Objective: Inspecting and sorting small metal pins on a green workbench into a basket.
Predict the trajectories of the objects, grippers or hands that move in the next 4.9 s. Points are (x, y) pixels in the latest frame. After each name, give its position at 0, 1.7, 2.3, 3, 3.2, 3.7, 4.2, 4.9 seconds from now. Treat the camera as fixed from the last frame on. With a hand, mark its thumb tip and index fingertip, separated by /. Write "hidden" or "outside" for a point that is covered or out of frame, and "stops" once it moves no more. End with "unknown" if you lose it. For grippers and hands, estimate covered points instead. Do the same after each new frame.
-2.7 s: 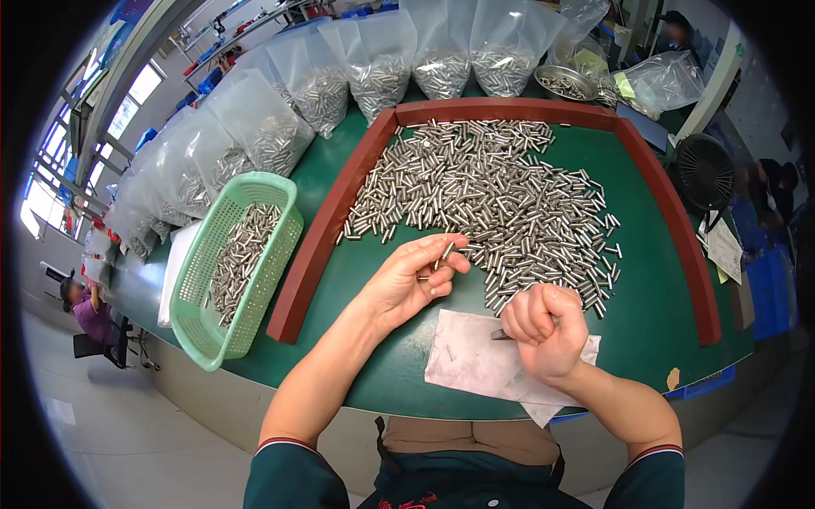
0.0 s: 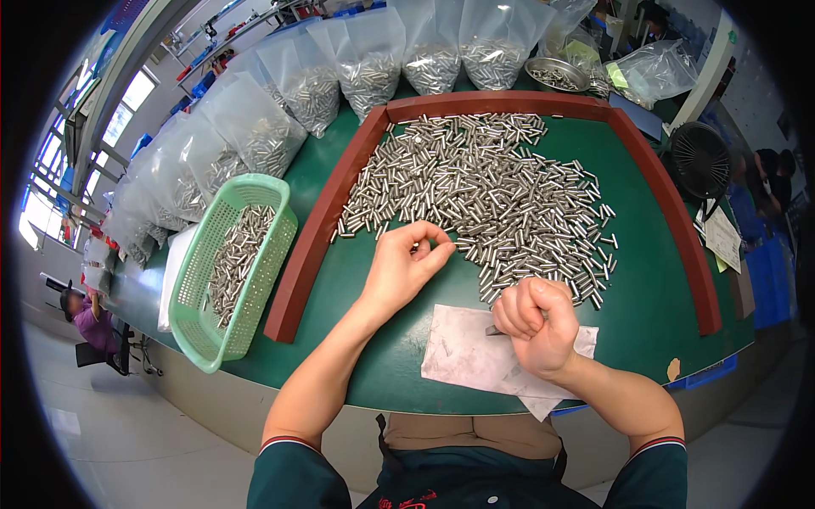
small silver metal pin: hidden (447, 245) (473, 331) (474, 331) (474, 331) (473, 328) (441, 258) (448, 250)
left hand: (446, 246)/(442, 247) (440, 245)/(449, 239) (468, 336)/(459, 327) (463, 335)/(454, 331) (465, 333)/(454, 332) (464, 325)/(455, 324) (433, 247)/(448, 253) (443, 251)/(445, 253)

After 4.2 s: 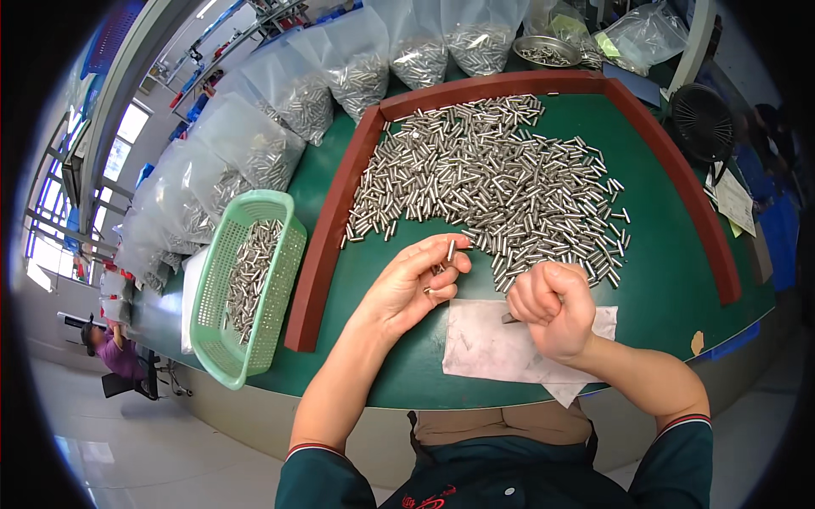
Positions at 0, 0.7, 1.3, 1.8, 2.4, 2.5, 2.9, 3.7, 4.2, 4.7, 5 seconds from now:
dark metal deburring tool: (509, 318) (513, 318) (518, 311) (523, 304) (513, 307) (512, 308) (512, 307) stops
small silver metal pin: (451, 251) (458, 241) (461, 253) (496, 306) (492, 311) (491, 311) (492, 310) (491, 309) (464, 258) hidden hidden
left hand: (442, 240)/(458, 245) (452, 243)/(455, 245) (453, 254)/(455, 248) (488, 310)/(481, 306) (482, 315)/(474, 312) (481, 315)/(474, 312) (482, 314)/(474, 313) (481, 310)/(472, 311) (455, 256)/(472, 253) (439, 232)/(447, 252) (465, 247)/(457, 235)

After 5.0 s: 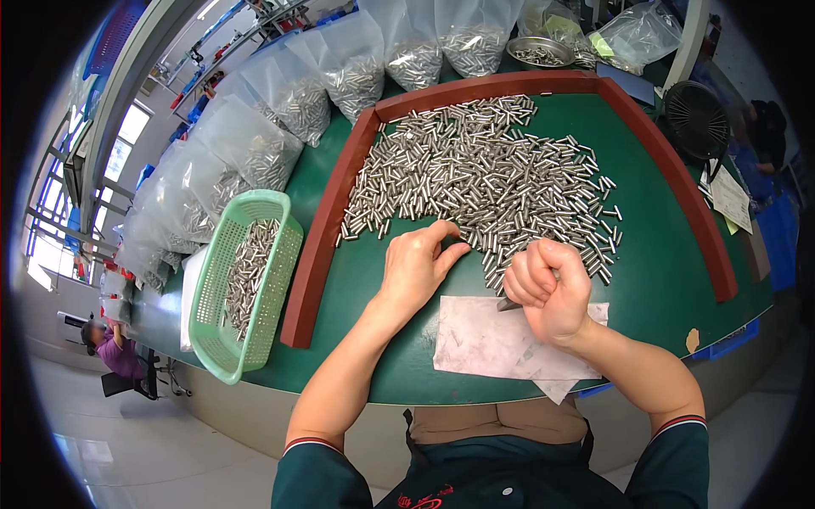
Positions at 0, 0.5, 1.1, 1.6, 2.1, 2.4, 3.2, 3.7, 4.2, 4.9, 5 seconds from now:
small silver metal pin: hidden (457, 230) (444, 241) (443, 243) (457, 264) (467, 278) (481, 313) (482, 315) (479, 314) (460, 260) (459, 259)
left hand: (457, 246)/(449, 235) (448, 232)/(444, 240) (432, 236)/(435, 241) (432, 239)/(439, 242) unknown

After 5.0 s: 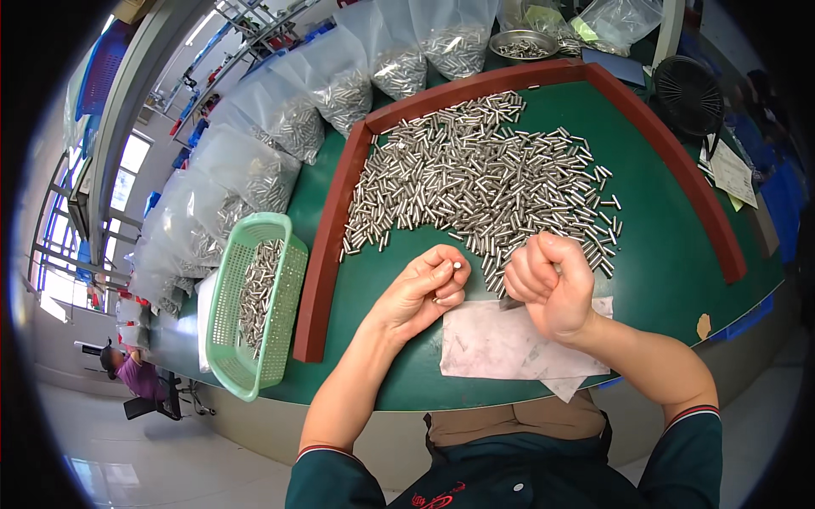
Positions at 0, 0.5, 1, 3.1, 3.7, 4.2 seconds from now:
left hand: (447, 265)/(455, 263) (418, 241)/(431, 255) (286, 233)/(275, 224) (406, 234)/(425, 239) (447, 242)/(445, 243) (428, 225)/(432, 230)

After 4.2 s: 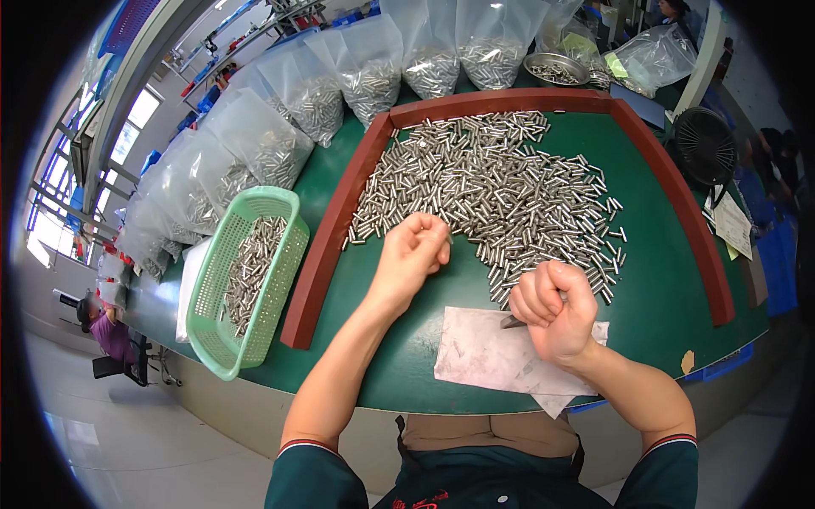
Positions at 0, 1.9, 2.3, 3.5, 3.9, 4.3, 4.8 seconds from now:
small silver metal pin: hidden hidden hidden (457, 266) (454, 249) (458, 253) (484, 308)
left hand: (442, 228)/(445, 234) (438, 235)/(437, 232) (458, 233)/(456, 226) (454, 268)/(448, 256) (448, 250)/(452, 248) (451, 252)/(455, 249) (476, 311)/(472, 310)

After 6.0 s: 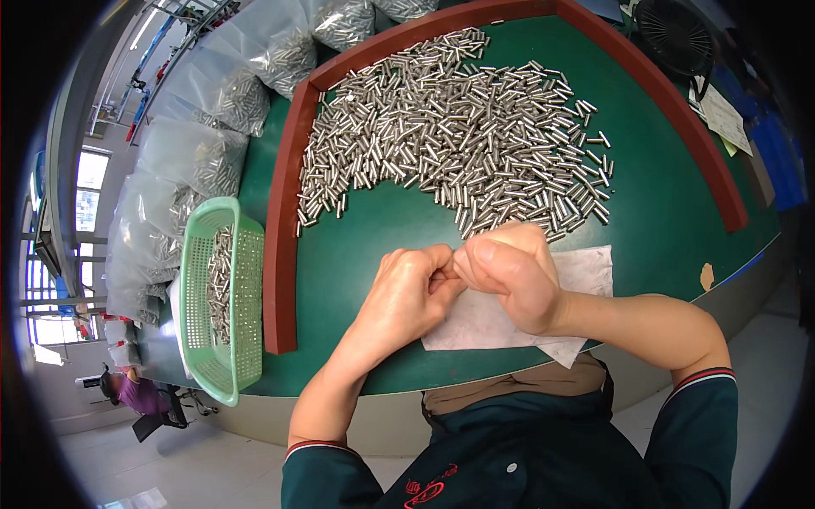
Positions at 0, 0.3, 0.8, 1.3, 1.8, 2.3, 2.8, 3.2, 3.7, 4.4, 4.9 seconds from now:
dark metal deburring tool: (478, 275) (478, 273) (499, 248) (491, 255) (497, 255) (495, 254) (500, 255) (485, 274) hidden hidden (491, 253)
small silver metal pin: (463, 274) (463, 272) (400, 215) hidden hidden hidden hidden hidden hidden hidden hidden
small silver metal pin: hidden hidden hidden hidden (411, 194) (411, 201) (431, 227) (460, 278) (461, 279) (460, 274) (459, 270)
left hand: (453, 283)/(439, 283) (449, 278)/(438, 277) (383, 201)/(404, 210) (433, 198)/(420, 194) (404, 200)/(405, 192) (407, 208)/(405, 198) (426, 230)/(430, 227) (450, 283)/(439, 280) (451, 282)/(440, 280) (453, 280)/(439, 282) (447, 270)/(438, 270)
right hand: (476, 249)/(496, 283) (500, 203)/(529, 252) (534, 152)/(561, 207) (525, 160)/(549, 214) (525, 162)/(552, 215) (524, 161)/(550, 215) (522, 168)/(550, 218) (497, 207)/(525, 261) (494, 215)/(518, 267) (478, 247)/(489, 283) (513, 165)/(542, 222)

